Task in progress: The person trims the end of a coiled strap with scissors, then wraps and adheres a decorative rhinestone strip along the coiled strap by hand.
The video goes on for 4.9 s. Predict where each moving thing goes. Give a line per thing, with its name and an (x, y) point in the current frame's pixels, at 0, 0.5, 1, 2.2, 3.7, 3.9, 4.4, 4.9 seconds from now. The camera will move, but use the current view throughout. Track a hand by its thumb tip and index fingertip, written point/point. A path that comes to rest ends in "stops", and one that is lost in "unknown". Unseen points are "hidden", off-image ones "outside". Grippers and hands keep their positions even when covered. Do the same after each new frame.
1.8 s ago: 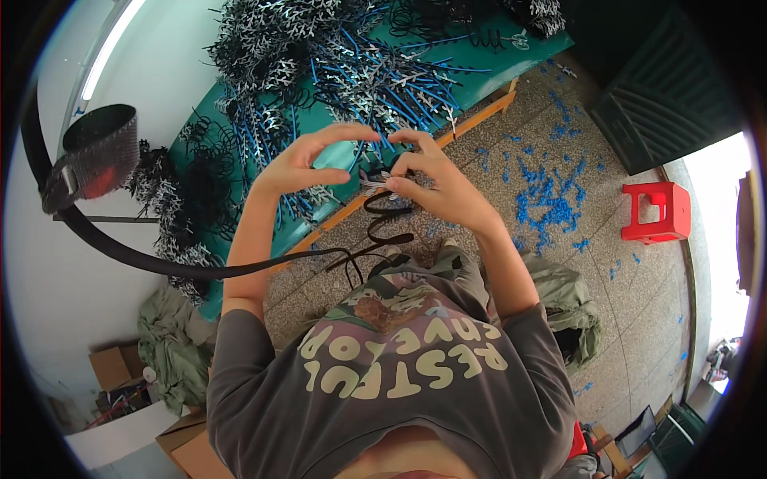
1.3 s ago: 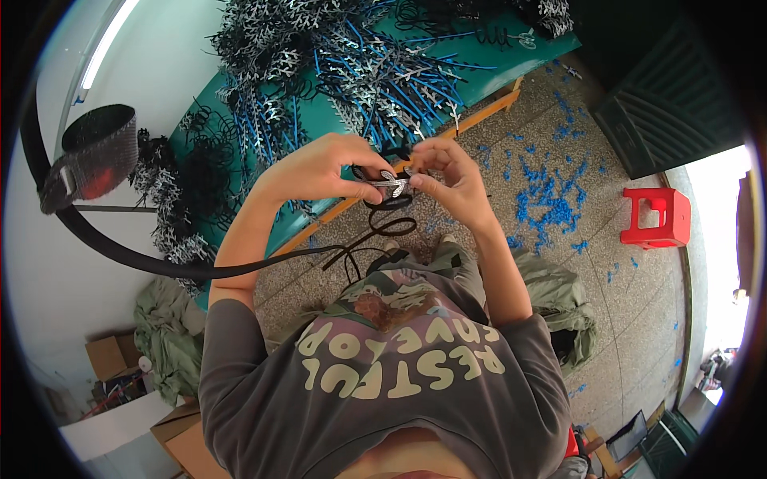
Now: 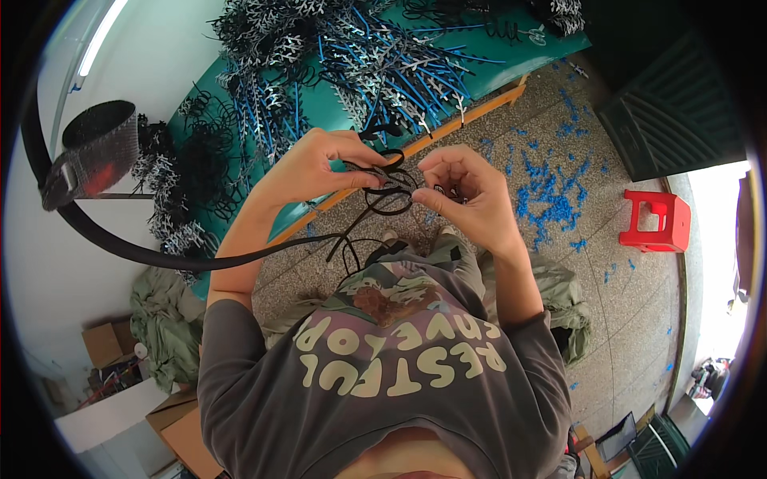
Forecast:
black coiled strap: (385, 192) (389, 196) (393, 196) (420, 177) (414, 180) (391, 187) (350, 185) (357, 194)
leaf-shaped rhinestone strip: (400, 180) (401, 180) (397, 171) (429, 153) (397, 155) (387, 166) (375, 166) (376, 171)
left hand: (374, 187)/(383, 167) (371, 194)/(381, 172) (371, 188)/(381, 169) (393, 175)/(392, 159) (382, 175)/(377, 172) (360, 193)/(362, 182) (322, 207)/(317, 187) (326, 223)/(312, 204)
right hand: (419, 195)/(425, 165) (421, 173)/(425, 143) (417, 167)/(423, 146) (469, 164)/(486, 142) (495, 167)/(474, 183) (430, 159)/(404, 170) (450, 141)/(442, 131) (435, 131)/(433, 125)

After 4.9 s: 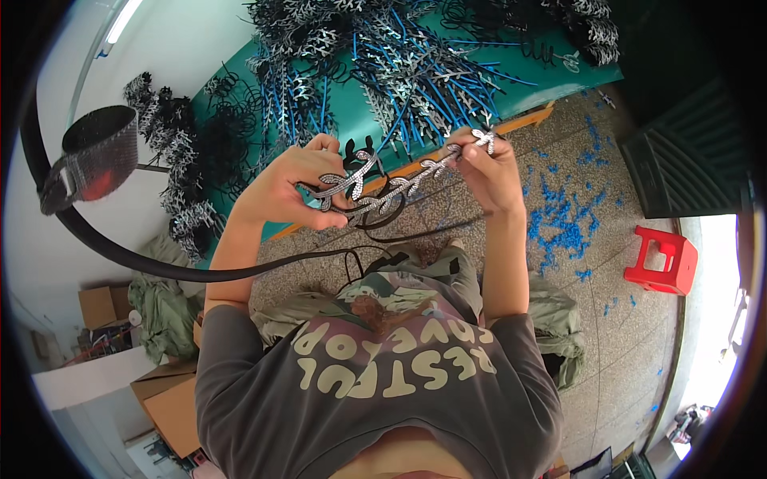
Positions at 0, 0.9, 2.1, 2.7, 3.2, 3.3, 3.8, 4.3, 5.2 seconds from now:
black coiled strap: (376, 204) (378, 196) (394, 184) (385, 180) (391, 200) (390, 200) (387, 200) (383, 179) (387, 188)
leaf-shaped rhinestone strip: (398, 183) (385, 164) (389, 157) (422, 163) (398, 185) (393, 185) (385, 173) (403, 168) (383, 161)
left hand: (342, 228)/(331, 208) (347, 216)/(349, 180) (363, 189)/(361, 173) (373, 202)/(369, 188) (367, 227)/(346, 213) (368, 231)/(347, 217) (356, 216)/(356, 195) (370, 205)/(369, 189) (363, 198)/(368, 169)
right hand: (462, 150)/(460, 144) (381, 175)/(401, 132) (399, 164)/(402, 140) (481, 148)/(472, 141) (432, 135)/(421, 134) (420, 138)/(411, 140) (400, 165)/(405, 139) (446, 159)/(447, 145) (402, 163)/(411, 134)

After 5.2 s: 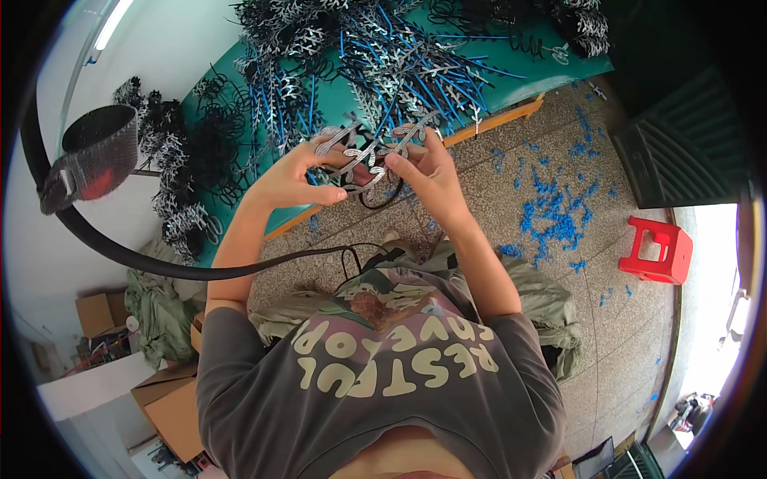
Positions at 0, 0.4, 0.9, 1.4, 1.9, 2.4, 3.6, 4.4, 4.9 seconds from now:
black coiled strap: (374, 186) (368, 174) (372, 190) (378, 198) (375, 204) (376, 189) (370, 179) (361, 180) (361, 173)
leaf-shaped rhinestone strip: (369, 158) (375, 164) (364, 176) (366, 183) (348, 189) (339, 175) (378, 169) (366, 179) (368, 169)
left hand: (350, 196)/(355, 167) (359, 193)/(357, 170) (356, 221)/(346, 193) (355, 229)/(354, 202) (341, 235)/(343, 211) (344, 219)/(340, 193) (369, 203)/(363, 184) (361, 218)/(356, 193) (368, 206)/(365, 187)
right hand: (388, 159)/(398, 131) (419, 157)/(417, 148) (408, 144)/(405, 137) (449, 117)/(420, 128) (437, 137)/(381, 135) (409, 157)/(377, 151) (410, 163)/(416, 160) (389, 164)/(382, 154) (389, 171)/(392, 139)

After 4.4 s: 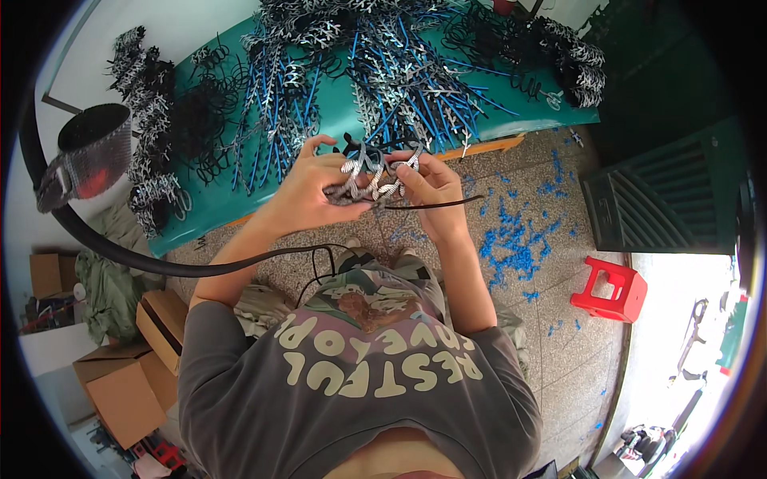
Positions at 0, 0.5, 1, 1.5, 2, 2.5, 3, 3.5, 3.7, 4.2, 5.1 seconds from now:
black coiled strap: (369, 177) (368, 171) (363, 179) (366, 172) (359, 163) (358, 170) (359, 161) (361, 170) (360, 172) (352, 169) (350, 184)
leaf-shaped rhinestone strip: (374, 177) (378, 168) (378, 179) (375, 165) (368, 162) (372, 176) (369, 161) (367, 178) (366, 182) (359, 175) (354, 192)
left hand: (362, 214)/(361, 189) (370, 204)/(369, 186) (370, 217)/(360, 202) (334, 213)/(353, 176) (373, 203)/(368, 186) (373, 215)/(366, 195) (375, 195)/(367, 178) (373, 217)/(372, 192) (379, 222)/(376, 199) (368, 208)/(359, 197) (363, 228)/(354, 218)
right hand: (399, 168)/(393, 157) (401, 174)/(407, 145) (410, 158)/(405, 150) (398, 165)/(397, 152) (408, 172)/(414, 147) (405, 163)/(405, 153) (386, 172)/(388, 157) (414, 156)/(413, 145) (405, 157)/(403, 147) (418, 165)/(424, 162) (406, 170)/(405, 163)

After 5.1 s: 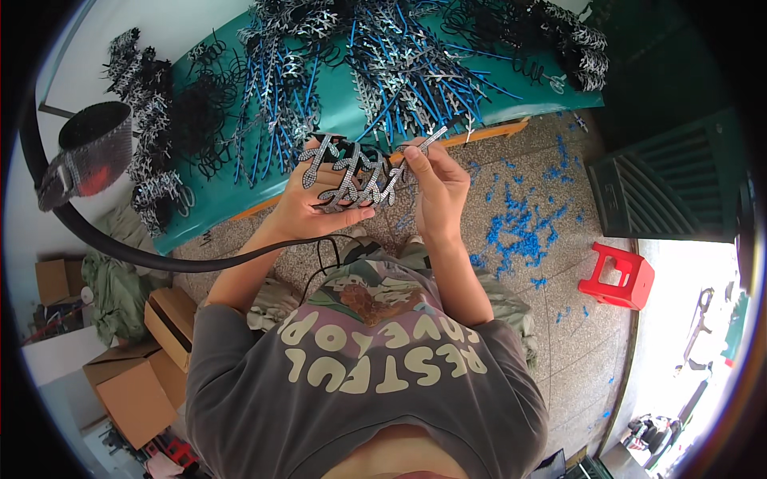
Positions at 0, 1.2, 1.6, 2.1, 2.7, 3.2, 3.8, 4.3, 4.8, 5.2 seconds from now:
black coiled strap: (352, 170) (354, 149) (352, 150) (349, 154) (351, 159) (350, 167) (276, 142) (250, 116) (249, 99) (239, 93)
leaf-shaped rhinestone strip: (357, 178) (357, 152) (354, 156) (349, 161) (350, 166) (349, 173) (276, 145) (251, 118) (249, 100) (238, 94)
left hand: (368, 215)/(358, 205) (370, 186)/(366, 167) (375, 185)/(368, 167) (374, 195)/(366, 181) (371, 197)/(368, 177) (372, 198)/(362, 183) (292, 170)/(287, 154) (258, 132)/(260, 123) (261, 107)/(264, 105) (250, 106)/(252, 100)
right hand: (410, 154)/(409, 147) (389, 163)/(403, 133) (423, 147)/(424, 136) (421, 142)/(423, 135) (433, 141)/(432, 122) (427, 133)/(422, 121) (305, 100)/(298, 112) (289, 78)/(282, 91) (294, 75)/(302, 84) (265, 101)/(264, 84)

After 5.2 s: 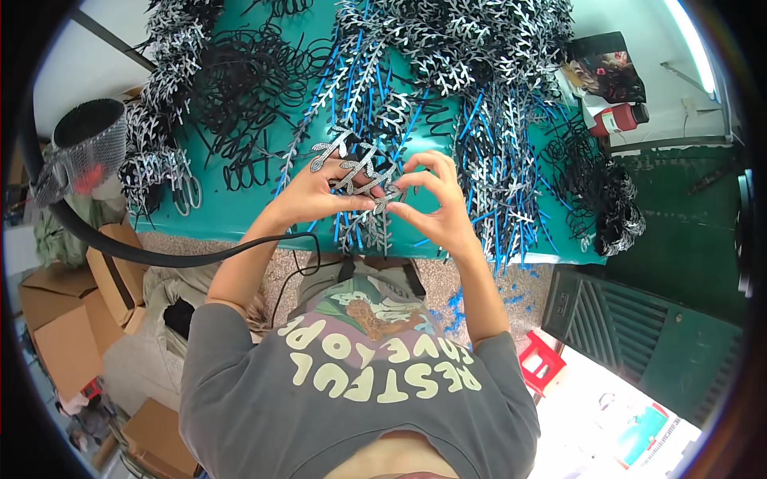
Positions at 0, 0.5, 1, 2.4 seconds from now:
right hand: (392, 209)/(400, 186) (388, 219)/(395, 201) (385, 208)/(391, 192) (404, 207)/(406, 192)

